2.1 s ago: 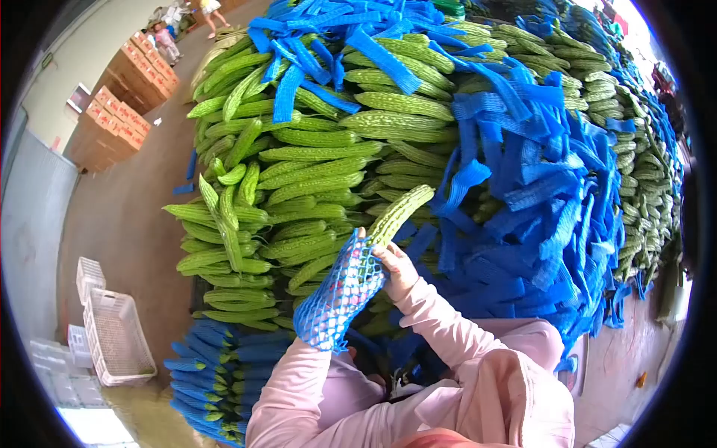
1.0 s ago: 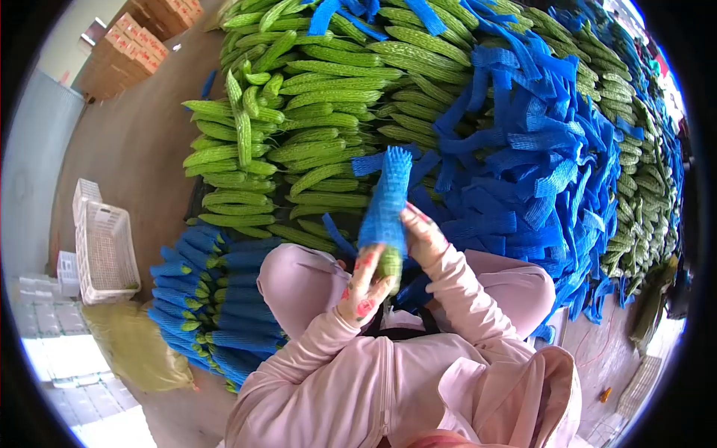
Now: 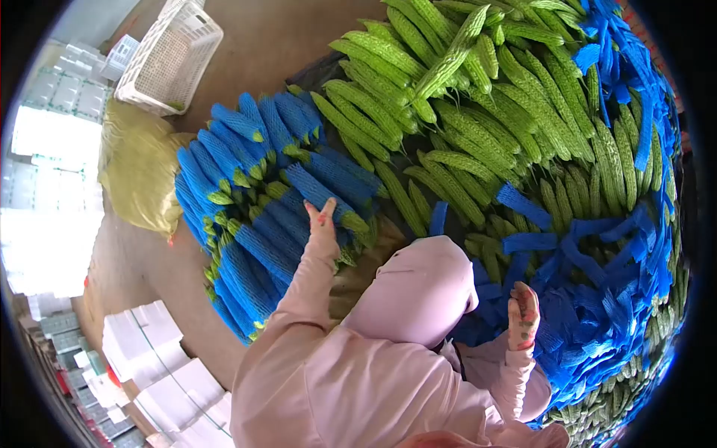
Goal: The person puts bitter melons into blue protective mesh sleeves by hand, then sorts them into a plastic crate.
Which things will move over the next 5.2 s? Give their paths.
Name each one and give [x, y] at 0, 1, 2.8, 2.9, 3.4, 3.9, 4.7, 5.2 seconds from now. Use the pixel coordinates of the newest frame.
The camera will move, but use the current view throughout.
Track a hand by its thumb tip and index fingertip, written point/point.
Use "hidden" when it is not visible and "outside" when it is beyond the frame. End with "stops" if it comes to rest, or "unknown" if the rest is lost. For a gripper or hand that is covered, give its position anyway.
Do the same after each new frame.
blue mesh sleeve: [438, 218] [433, 226] [562, 267] [567, 267] [557, 232] [485, 203] [514, 232] [482, 277]
pale green bitter melon: [605, 175] [605, 175] [605, 175] [605, 175] [605, 175] [609, 184] [555, 231] [547, 222]
left hand: [335, 203]/[305, 200] [419, 201]/[418, 192] [547, 258]/[561, 249] [555, 250]/[563, 245] [570, 219]/[572, 198] [558, 160]/[534, 142] [576, 241]/[564, 199] [548, 268]/[548, 246]
right hand: [513, 303]/[519, 284] [445, 227]/[447, 228] [528, 297]/[535, 295] [544, 299]/[549, 297] [551, 306]/[544, 297] [613, 181]/[621, 172] [592, 248]/[602, 236] [559, 288]/[565, 273]

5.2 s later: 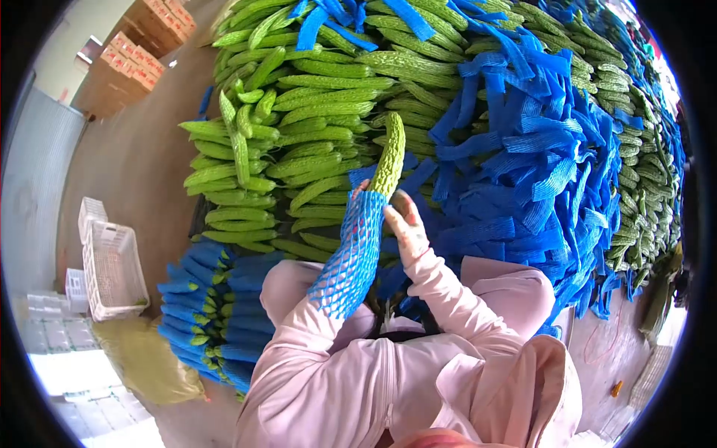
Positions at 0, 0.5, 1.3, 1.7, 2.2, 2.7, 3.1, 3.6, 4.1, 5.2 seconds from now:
blue mesh sleeve: [352, 255] [363, 256] [231, 283] [217, 307] [171, 293] [177, 295] stops
pale green bitter melon: [388, 166] [374, 229] [228, 286] [221, 308] [173, 294] [181, 295] stops
blue mesh sleeve: [364, 175] [364, 175] [364, 175] [364, 175] [364, 175] [364, 175] [379, 171] [346, 168] [366, 190] [369, 183]
left hand: [391, 199]/[382, 184] [368, 251]/[365, 234] [222, 294]/[242, 268] [212, 304]/[215, 303] [177, 296]/[163, 295] [207, 265]/[195, 257] [281, 234]/[275, 217] [332, 181]/[330, 173] [336, 190]/[341, 191] [375, 189]/[376, 168]
right hand: [387, 208]/[395, 190] [383, 192]/[385, 194] [279, 277]/[272, 220] [389, 228]/[387, 212] [412, 237]/[410, 222] [373, 220]/[374, 203] [375, 177]/[372, 160] [351, 184]/[345, 162] [391, 193]/[382, 181] [362, 228]/[360, 223]

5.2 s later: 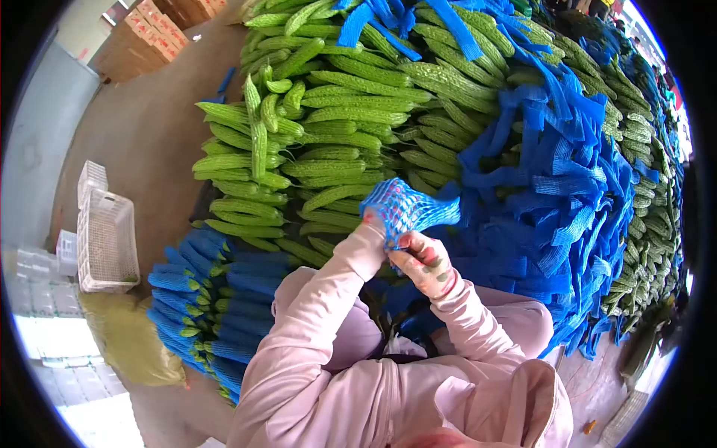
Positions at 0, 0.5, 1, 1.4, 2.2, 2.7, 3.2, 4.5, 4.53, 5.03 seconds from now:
blue mesh sleeve: [406, 209] [359, 181] [356, 194] [356, 199] [407, 256] [410, 256] [238, 289] hidden hidden hidden
pale green bitter melon: [448, 80] [448, 80] [444, 78] [430, 128] [418, 229] [409, 248] [235, 289] hidden hidden hidden
left hand: [406, 213]/[411, 191] [384, 159]/[380, 139] [370, 122]/[375, 134] [391, 139]/[400, 145] [395, 272]/[402, 266] [402, 325]/[385, 283] [205, 304]/[227, 271] [227, 240]/[240, 238] [227, 239]/[239, 238] [229, 237]/[245, 230]
right hand: [395, 259]/[395, 254] [372, 242]/[362, 241] [445, 90]/[451, 66] [440, 136]/[431, 108] [443, 206]/[442, 206] [446, 224]/[421, 215] [297, 328]/[287, 244] [271, 219]/[287, 212] [270, 219]/[287, 214] [258, 223]/[268, 210]

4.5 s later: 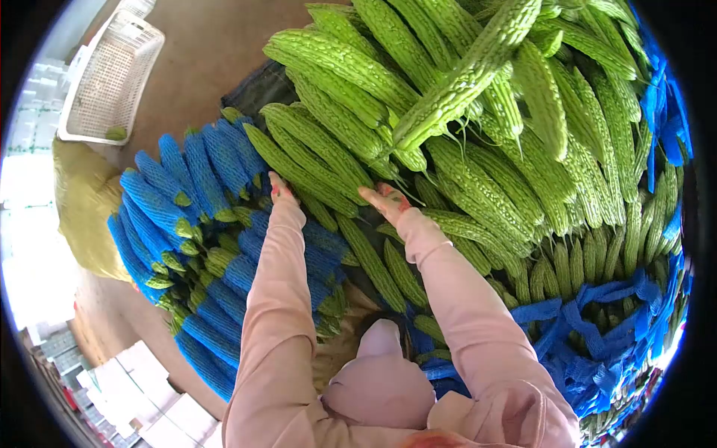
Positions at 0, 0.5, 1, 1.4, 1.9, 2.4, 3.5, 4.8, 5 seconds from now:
bunch of green bitter melons: [314, 157] [307, 159] [327, 209] [464, 297] [478, 300] stops
bunch of green bitter melons: [342, 87] [342, 87] [342, 87] [342, 87] [342, 87] [336, 92] [406, 244] [475, 190] [475, 190]
bunch of green bitter melons: hidden hidden hidden hidden hidden hidden [331, 116] [288, 155] [287, 166]
left hand: [266, 168]/[283, 169] [271, 170]/[299, 166] [311, 224]/[328, 206] [461, 351]/[462, 331] [333, 186]/[338, 176] [290, 106]/[317, 103] [353, 284]/[396, 246] [265, 165]/[256, 156] [287, 206]/[277, 195]
right hand: [357, 195]/[378, 189] [339, 197]/[359, 173] [368, 252]/[382, 205] [495, 353]/[509, 326] [521, 308]/[535, 276] [332, 91]/[373, 48] [458, 329]/[507, 237] [349, 190]/[350, 158] [328, 167]/[341, 139]

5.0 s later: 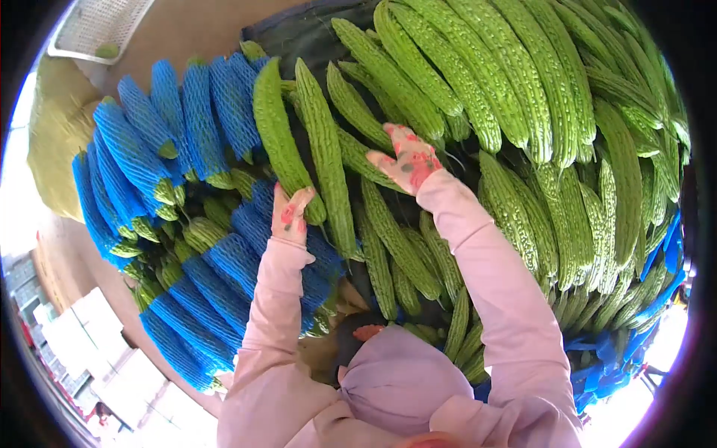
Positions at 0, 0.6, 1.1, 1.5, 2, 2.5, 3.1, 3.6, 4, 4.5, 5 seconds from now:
bunch of green bitter melons: [322, 140] [341, 136] [310, 148] [361, 286] [547, 364] [530, 350] [527, 344] stops
pair of green bitter melons: [388, 249] [388, 249] [388, 249] [388, 249] [388, 249] [388, 249] [382, 247] [544, 325] [578, 351] [578, 334] [551, 349]
green bitter melon: [323, 101] [323, 101] [323, 101] [323, 101] [323, 101] [323, 101] [323, 101] [323, 101] [323, 101] [329, 113] [474, 271]
left hand: [307, 188]/[293, 169] [307, 139]/[326, 138] [317, 228]/[318, 190] [424, 358]/[423, 280] [514, 409]/[534, 371] [502, 376]/[492, 358] [377, 272]/[380, 267] [481, 394]/[499, 370] [550, 353]/[548, 340] [383, 155]/[342, 148] [480, 381]/[482, 343]
right hand: [370, 156]/[389, 124] [345, 124]/[388, 116] [367, 201]/[365, 130] [464, 388]/[513, 217] [549, 418]/[566, 369] [563, 383]/[577, 366] [391, 291]/[413, 264] [502, 427]/[533, 381] [541, 391]/[560, 371] [540, 367]/[558, 357] [510, 421]/[542, 407]

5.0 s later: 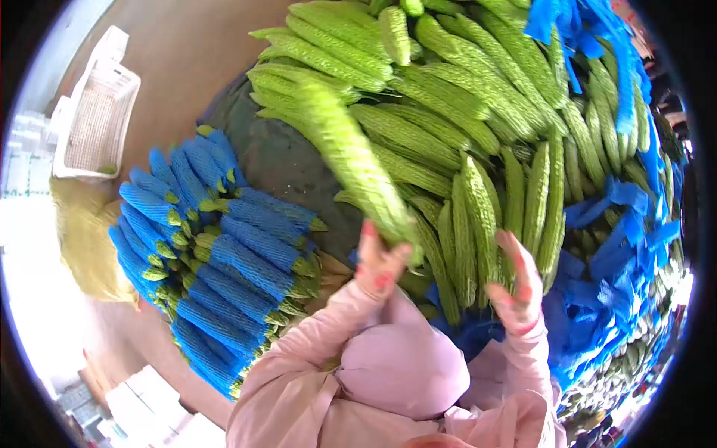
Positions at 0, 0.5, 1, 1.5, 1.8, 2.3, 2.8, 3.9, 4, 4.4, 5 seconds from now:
green bitter melon: [361, 168] [561, 225] [560, 246] [565, 256] stops
green bitter melon: [395, 304] [395, 304] [392, 314] [393, 305] [374, 281] [512, 242] [520, 265] stops
blue mesh sleeve: hidden [426, 339] [426, 339] [426, 339] [420, 339] [417, 343] [559, 371] [529, 378] [546, 379] [529, 356] [488, 339]
left hand: [409, 240]/[398, 213] [397, 277]/[395, 253] [386, 291]/[393, 271] [385, 305]/[397, 288] [353, 286]/[362, 260] [490, 241]/[504, 209] [561, 331]/[543, 331] [496, 397]/[510, 398] [512, 398]/[531, 394] [497, 331]/[507, 315] [500, 240]/[495, 238]
right hand: [492, 277]/[511, 235] [552, 269]/[573, 249] [562, 264]/[570, 247] [430, 335]/[431, 327] [434, 324]/[433, 311] [431, 333]/[430, 327] [538, 350]/[539, 349] [498, 352]/[511, 342] [512, 342]/[523, 332] [485, 357]/[494, 352] [446, 405]/[445, 397]

